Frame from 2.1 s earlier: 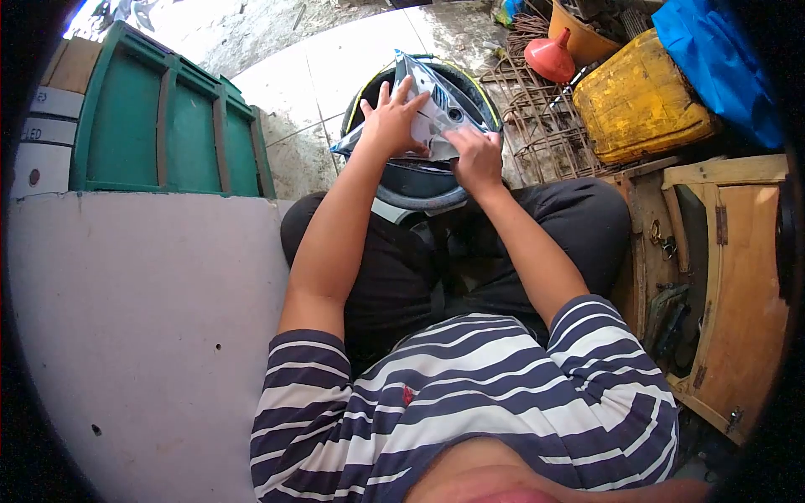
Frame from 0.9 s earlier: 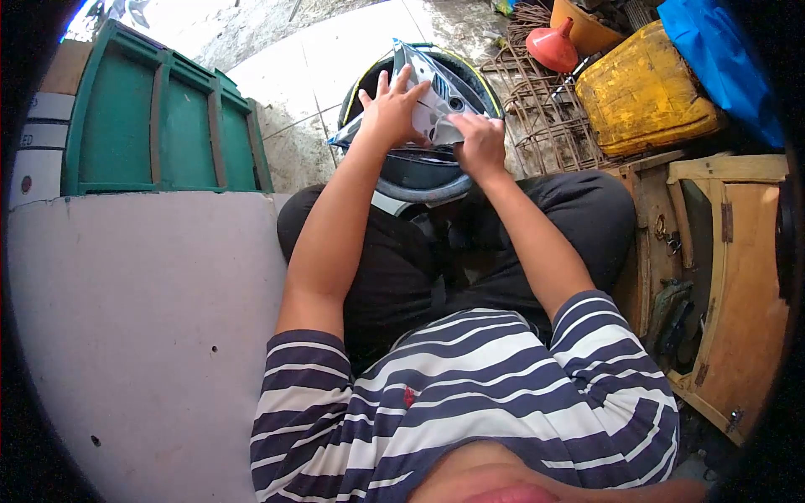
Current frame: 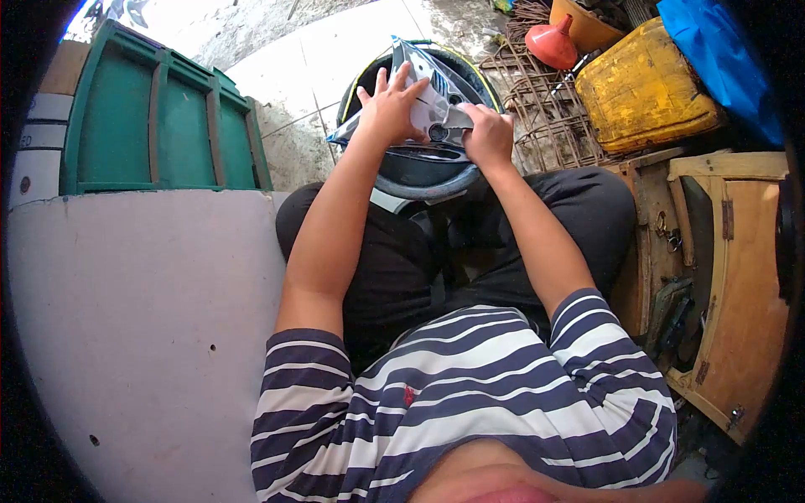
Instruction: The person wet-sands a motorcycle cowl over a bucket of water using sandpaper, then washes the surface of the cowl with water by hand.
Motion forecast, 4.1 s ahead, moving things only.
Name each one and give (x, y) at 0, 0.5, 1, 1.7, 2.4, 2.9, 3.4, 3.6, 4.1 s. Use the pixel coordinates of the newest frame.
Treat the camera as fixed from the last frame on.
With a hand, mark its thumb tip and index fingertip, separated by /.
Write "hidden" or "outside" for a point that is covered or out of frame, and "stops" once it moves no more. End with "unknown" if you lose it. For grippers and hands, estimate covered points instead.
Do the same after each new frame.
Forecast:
grey piece of sandpaper: (458, 118) (457, 117) (456, 115) (443, 128) (457, 118) (459, 120) (449, 122) (441, 130) (441, 130)

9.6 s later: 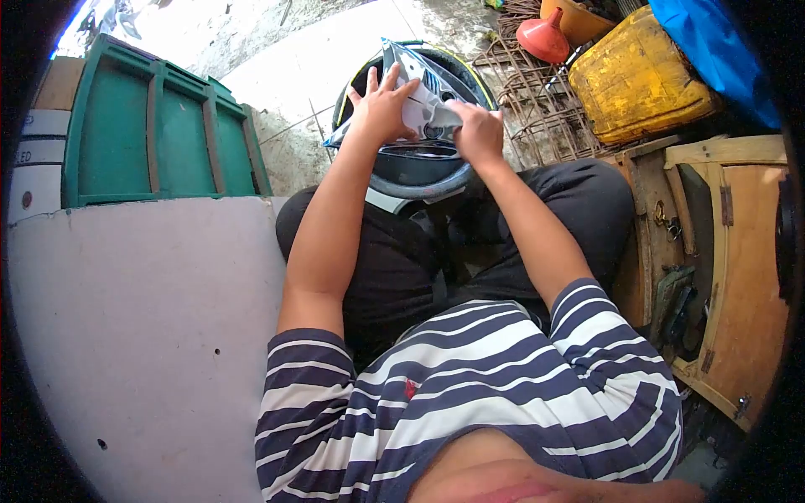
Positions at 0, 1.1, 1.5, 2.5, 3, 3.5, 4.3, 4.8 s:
grey piece of sandpaper: (447, 116) (449, 118) (437, 129) (449, 116) stops

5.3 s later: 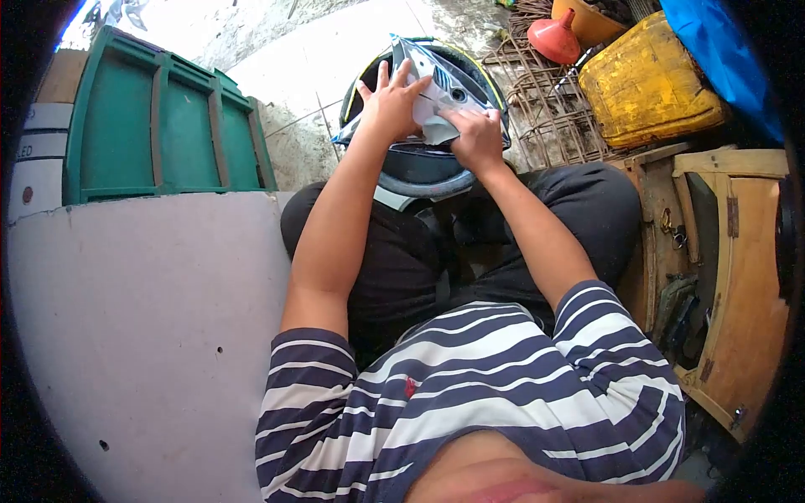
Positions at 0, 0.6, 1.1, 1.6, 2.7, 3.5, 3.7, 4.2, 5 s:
grey piece of sandpaper: (440, 128) (485, 83) (497, 74) (488, 101) (465, 93) (459, 91) (459, 90) (466, 91) (461, 86)
left hand: (418, 131)/(429, 78) (422, 138)/(427, 93) (420, 150)/(417, 103) (422, 112)/(435, 66) (406, 132)/(413, 87) (407, 116)/(409, 86) (409, 111)/(409, 86) (420, 107)/(414, 76) (439, 127)/(422, 77)
right hand: (458, 129)/(440, 112) (475, 84)/(477, 87) (475, 80)/(482, 88) (481, 115)/(485, 107) (464, 104)/(469, 101) (456, 107)/(453, 99) stops

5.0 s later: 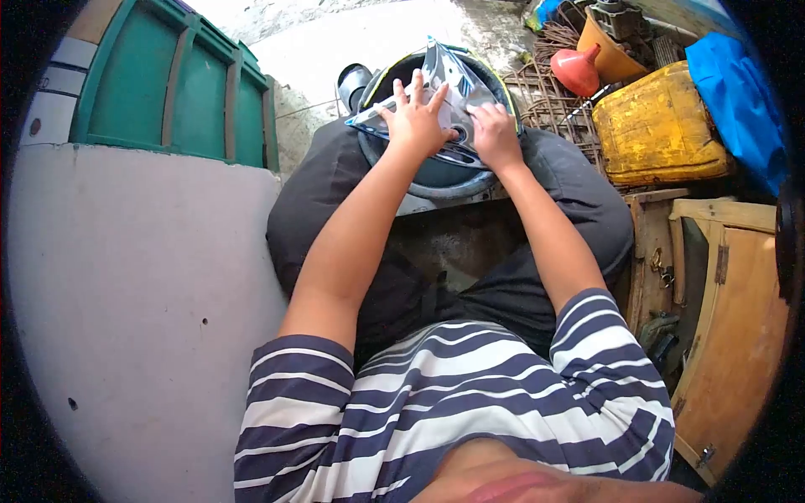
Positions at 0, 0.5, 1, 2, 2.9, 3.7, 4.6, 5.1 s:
right hand: (474, 117)/(469, 110) (475, 121)/(468, 115) (470, 107)/(464, 104) (478, 126)/(474, 119) (477, 129)/(473, 122) (478, 133)/(474, 126) (476, 125)/(472, 119) (478, 127)/(474, 123)

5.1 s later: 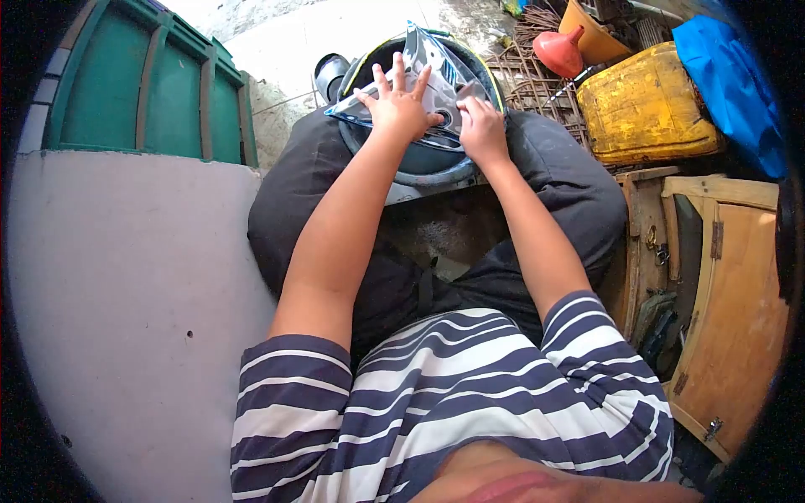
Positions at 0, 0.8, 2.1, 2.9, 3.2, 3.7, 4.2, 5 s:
grey piece of sandpaper: (472, 93) (462, 77) (469, 82) (462, 77) stops
right hand: (463, 110)/(459, 106) (451, 88)/(447, 85) (466, 95)/(467, 91) (458, 95)/(454, 90) (461, 97)/(456, 95) (457, 97)/(454, 94) stops

